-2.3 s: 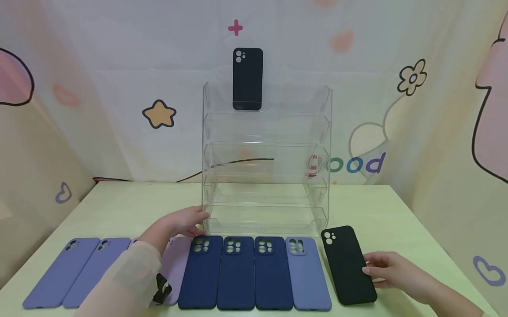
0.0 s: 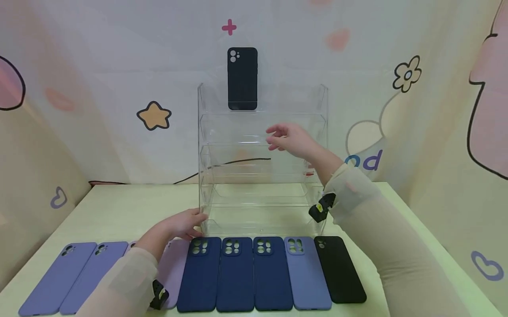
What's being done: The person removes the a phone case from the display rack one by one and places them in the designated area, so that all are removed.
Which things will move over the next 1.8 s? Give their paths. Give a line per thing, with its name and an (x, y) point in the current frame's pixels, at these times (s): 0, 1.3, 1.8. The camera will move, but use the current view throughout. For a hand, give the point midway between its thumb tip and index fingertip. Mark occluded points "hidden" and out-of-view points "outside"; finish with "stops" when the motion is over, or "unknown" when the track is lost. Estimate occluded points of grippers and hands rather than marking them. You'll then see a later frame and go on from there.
black phone case: (243, 78) (239, 77) (262, 70)
right hand: (269, 138) (256, 93) (268, 95)

